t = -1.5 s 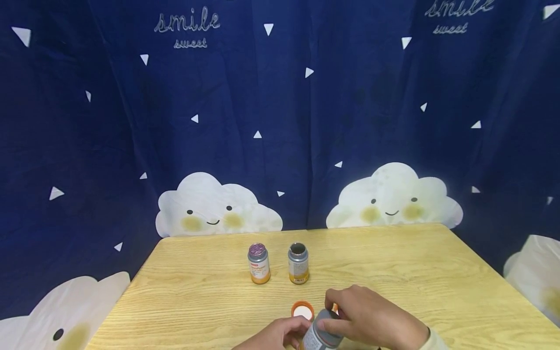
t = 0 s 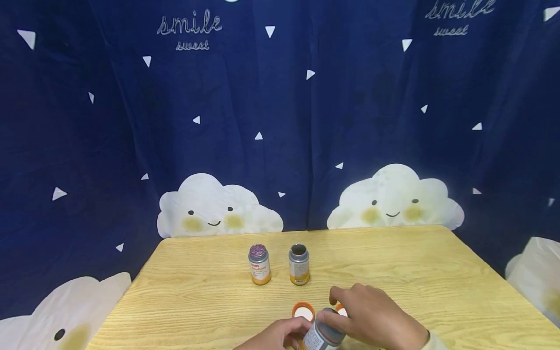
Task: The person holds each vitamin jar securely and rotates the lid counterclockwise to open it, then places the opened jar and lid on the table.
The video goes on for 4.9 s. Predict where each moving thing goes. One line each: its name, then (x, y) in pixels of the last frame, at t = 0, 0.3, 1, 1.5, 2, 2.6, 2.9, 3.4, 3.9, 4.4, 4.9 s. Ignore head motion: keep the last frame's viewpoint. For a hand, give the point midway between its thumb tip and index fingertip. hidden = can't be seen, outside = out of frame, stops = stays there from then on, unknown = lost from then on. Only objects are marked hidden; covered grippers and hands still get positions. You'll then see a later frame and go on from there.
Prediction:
right hand: (328, 314) (327, 319) (330, 328) (327, 316) (328, 319) (325, 325) (325, 328) (324, 321) (329, 320) (328, 322) (327, 327)

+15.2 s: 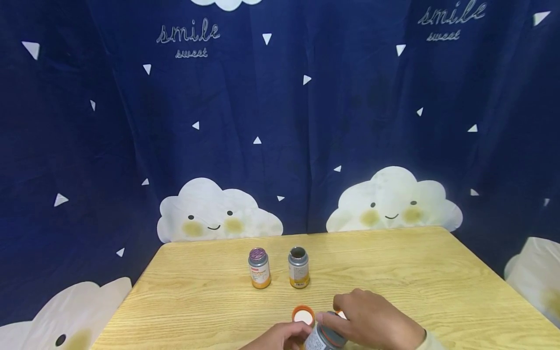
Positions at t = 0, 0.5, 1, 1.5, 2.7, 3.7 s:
gray vitamin jar with purple foil seal: (319, 341) (319, 341) (318, 341) (320, 340) (264, 309) (254, 305)
gray jar lid with orange inside: (333, 329) (332, 328) (335, 326) (339, 321) (335, 281) (333, 285)
left hand: (316, 345) (316, 345) (317, 346) (317, 345) (268, 308) (260, 303)
right hand: (329, 321) (331, 330) (329, 334) (335, 329) (335, 281) (334, 287)

